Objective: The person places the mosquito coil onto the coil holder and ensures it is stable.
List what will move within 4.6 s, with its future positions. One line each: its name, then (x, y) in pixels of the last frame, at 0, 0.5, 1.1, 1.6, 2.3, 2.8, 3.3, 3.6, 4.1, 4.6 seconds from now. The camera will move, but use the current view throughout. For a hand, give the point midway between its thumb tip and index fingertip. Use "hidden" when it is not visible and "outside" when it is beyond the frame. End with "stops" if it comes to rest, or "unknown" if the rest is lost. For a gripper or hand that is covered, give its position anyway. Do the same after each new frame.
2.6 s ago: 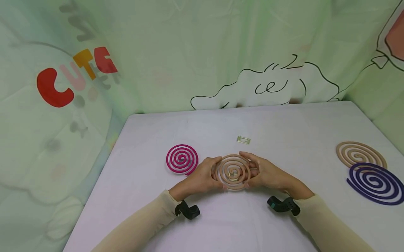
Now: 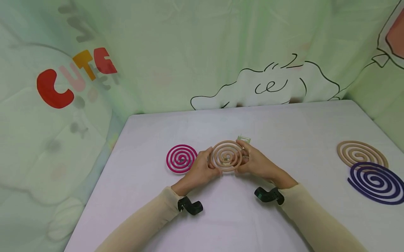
beige mosquito coil on a metal stand: (227, 156) (226, 151) stops
right hand: (246, 154) (244, 150) (243, 147) (244, 147) (246, 147) (253, 147) (267, 146) (269, 147) (269, 146) (265, 147)

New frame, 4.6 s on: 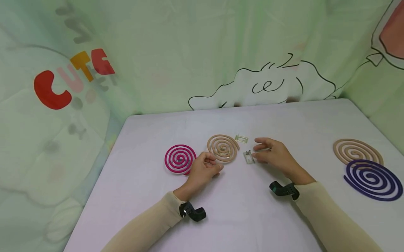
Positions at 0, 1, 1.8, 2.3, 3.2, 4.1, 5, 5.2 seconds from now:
small metal coil holder: (249, 157) (248, 159) (243, 168) (240, 173) (233, 174) (228, 176) (225, 178) (224, 179)
left hand: (229, 163) (242, 171) (245, 172) (245, 172) (243, 177) (237, 179) (232, 180) (231, 180)
right hand: (262, 146) (257, 155) (252, 163) (250, 167) (245, 171) (242, 173) (240, 178) (239, 179)

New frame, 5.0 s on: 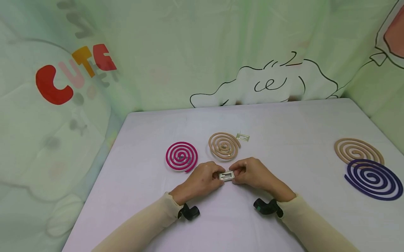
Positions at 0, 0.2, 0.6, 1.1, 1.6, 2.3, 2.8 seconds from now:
right hand: (241, 176) (240, 177) (239, 179) (242, 179) (250, 172) (286, 166) (346, 165)

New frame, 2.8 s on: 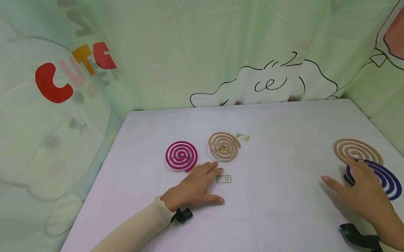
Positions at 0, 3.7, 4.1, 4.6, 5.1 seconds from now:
purple mosquito coil: (373, 179) hidden (302, 174) (293, 174) (292, 174)
left hand: (232, 184) (233, 182) (230, 190) (234, 197) (232, 195)

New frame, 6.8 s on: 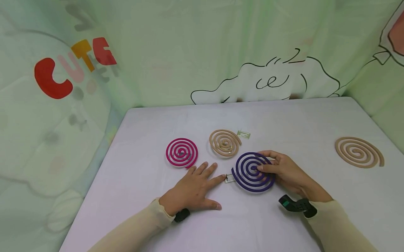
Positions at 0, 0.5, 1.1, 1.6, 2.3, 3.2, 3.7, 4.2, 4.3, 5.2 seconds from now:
purple mosquito coil: (254, 172) (247, 175) (243, 176) (240, 176) (237, 177) stops
right hand: (265, 161) (256, 163) (249, 164) (247, 163) (243, 164) (239, 164) stops

